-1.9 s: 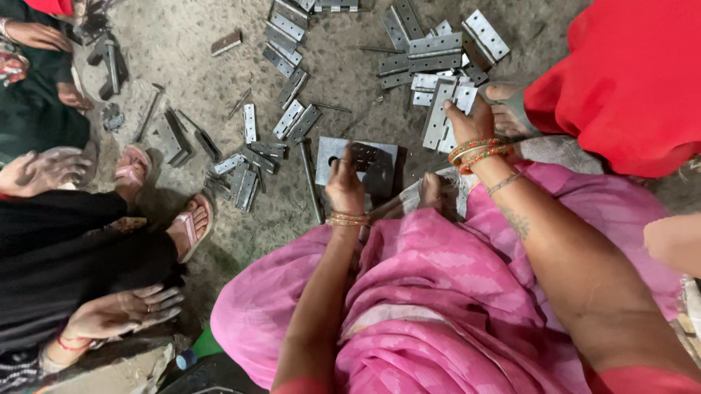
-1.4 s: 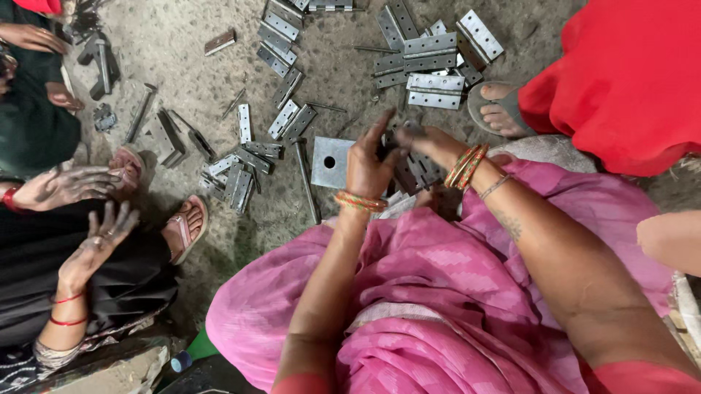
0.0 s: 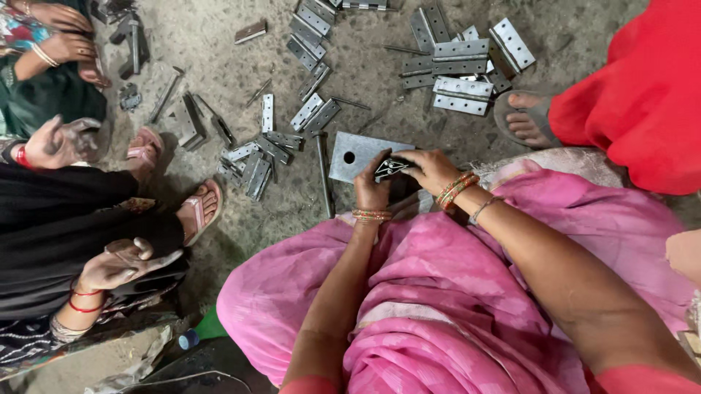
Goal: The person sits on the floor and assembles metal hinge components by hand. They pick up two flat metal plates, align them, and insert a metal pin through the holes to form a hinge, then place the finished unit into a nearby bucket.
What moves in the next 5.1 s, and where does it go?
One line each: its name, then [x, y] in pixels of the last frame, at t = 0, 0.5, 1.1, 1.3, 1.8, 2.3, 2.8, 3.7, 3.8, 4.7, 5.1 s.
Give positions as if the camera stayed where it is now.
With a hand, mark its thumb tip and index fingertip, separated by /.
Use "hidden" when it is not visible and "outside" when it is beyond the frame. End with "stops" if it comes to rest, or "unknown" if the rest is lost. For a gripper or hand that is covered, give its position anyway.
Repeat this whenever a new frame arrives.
small stack of steel hinges: [393, 169] [399, 167] [325, 146] [228, 188] outside hidden hidden hidden hidden hidden hidden
thick stack of steel hinges: [455, 71] [455, 71] [455, 71] [455, 71] [455, 71] [455, 71] [455, 71] [458, 92] [453, 101] [463, 114] [455, 116]
left hand: [388, 176]/[387, 146] [395, 143]/[380, 140] [295, 145]/[311, 144] [189, 204]/[209, 194] outside [245, 170]/[257, 172] [449, 100]/[445, 89] [450, 92]/[458, 71] [451, 108]/[443, 90] [451, 33]/outside [443, 58]/[440, 45]
right hand: [397, 169]/[388, 152] [420, 145]/[420, 126] [431, 121]/[427, 109] [435, 121]/[432, 111] [425, 116]/[431, 103] [478, 115]/[497, 99] [441, 124]/[455, 112] [437, 123]/[459, 109] [437, 124]/[457, 112] [448, 91]/[454, 91] [445, 94]/[453, 90]

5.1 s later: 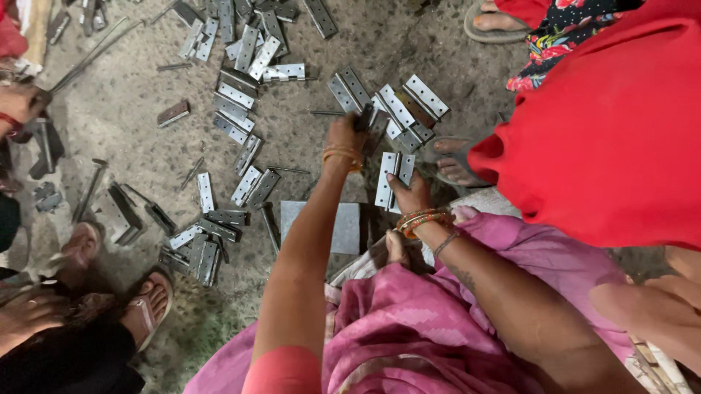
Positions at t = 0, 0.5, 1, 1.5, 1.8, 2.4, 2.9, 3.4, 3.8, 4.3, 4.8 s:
thick stack of steel hinges: [394, 181] [393, 186] [392, 180] [394, 182] [396, 181] [397, 171] [391, 177] [381, 188] [348, 221] [312, 214] [320, 227]
left hand: [370, 123]/[365, 111] [359, 162]/[362, 151] [343, 115]/[341, 98] [336, 149]/[330, 149] [358, 153]/[353, 150] [351, 88]/[322, 83] [338, 91]/[338, 93] [372, 187]/[366, 176] [349, 245]/[346, 219] [315, 225]/[300, 206] [316, 238]/[307, 208]
right hand: [380, 163]/[387, 155] [376, 166]/[386, 165] [376, 167]/[380, 158] [379, 168]/[385, 164] [381, 165]/[390, 162] [375, 171]/[380, 168] [375, 169]/[380, 165] [387, 159]/[373, 169] [337, 235]/[351, 226] [297, 223]/[308, 209] [311, 240]/[301, 209]

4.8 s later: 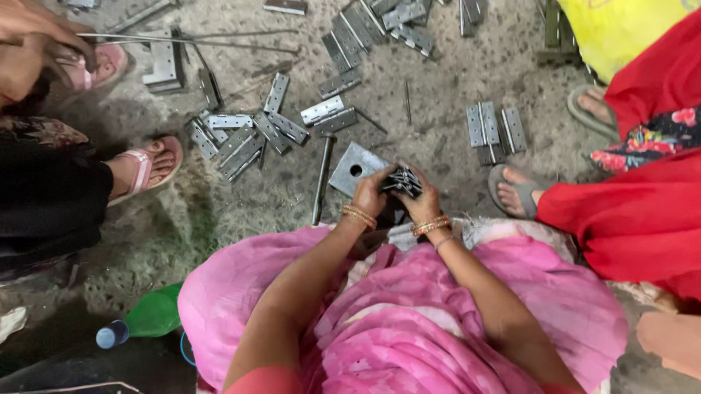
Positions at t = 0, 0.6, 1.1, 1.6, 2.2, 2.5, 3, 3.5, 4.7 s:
thick stack of steel hinges: [402, 182] [398, 182] [402, 186] [402, 187] [404, 187] [402, 187] [399, 207] [411, 228] outside
long steel bolt: [322, 181] [322, 181] [324, 171] [368, 135] [393, 181] [335, 160] [310, 172] [318, 176] [318, 176]
left hand: [385, 191]/[401, 160] [375, 185]/[387, 155] [324, 196]/[310, 192] [362, 188]/[356, 181] [377, 217]/[372, 208] [343, 185]/[337, 181] [355, 195]/[330, 177] [415, 252]/[414, 227] outside
right hand: [389, 188]/[400, 157] [380, 186]/[396, 161] [382, 190]/[401, 157] [385, 191]/[401, 163] [390, 189]/[399, 169] [387, 189]/[402, 164] [399, 182]/[395, 187] [401, 227]/[397, 217] [444, 197]/[434, 171]

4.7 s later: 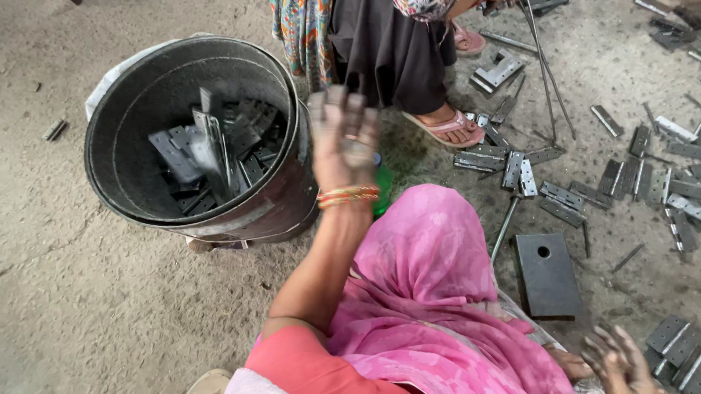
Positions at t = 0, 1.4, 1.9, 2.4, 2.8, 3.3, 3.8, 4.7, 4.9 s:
bunch of shiny and rusty hinges: [677, 348] [695, 379] [678, 366] [681, 385] [668, 368] [647, 367] [661, 374] [631, 298] [641, 283]
left hand: [331, 107]/[320, 87] [695, 360]/outside [689, 346]/[693, 348] outside [667, 349]/outside [655, 355]/[683, 372] [652, 359]/[691, 382] [653, 312]/[625, 293] [645, 302]/[644, 276]
right hand: [612, 348]/[620, 323] [613, 360]/[616, 358] [603, 358]/[608, 354] [609, 358]/[611, 356] [611, 358]/[614, 356] [601, 358]/[604, 355] [613, 365]/[612, 359] [627, 372]/[634, 370] [624, 374]/[626, 368]

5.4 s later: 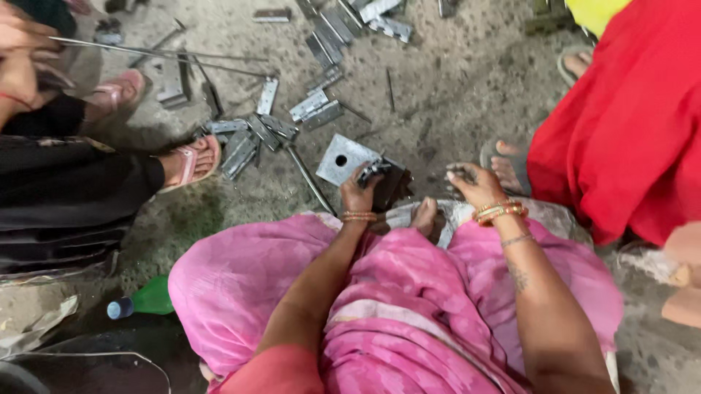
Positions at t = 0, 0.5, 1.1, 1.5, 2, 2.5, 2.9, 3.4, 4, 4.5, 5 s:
bunch of shiny and rusty hinges: [383, 180] [375, 171] [250, 161] outside hidden hidden hidden hidden hidden hidden hidden
left hand: [380, 174]/[368, 161] [378, 162]/[371, 152] [249, 166]/[260, 160] outside [242, 175]/[259, 162] [333, 196]/[352, 204] [328, 199]/[350, 207] [333, 192]/[350, 197] [345, 187]/[363, 200] stops
right hand: [445, 171]/[444, 163] [441, 169]/[441, 161] [433, 177]/[439, 173] [427, 168]/[434, 160] [432, 187]/[458, 160] [458, 209]/[464, 200] [454, 216]/[461, 205] [456, 201]/[461, 193] [435, 188]/[437, 177] [411, 196]/[406, 197] [413, 197]/[407, 197]

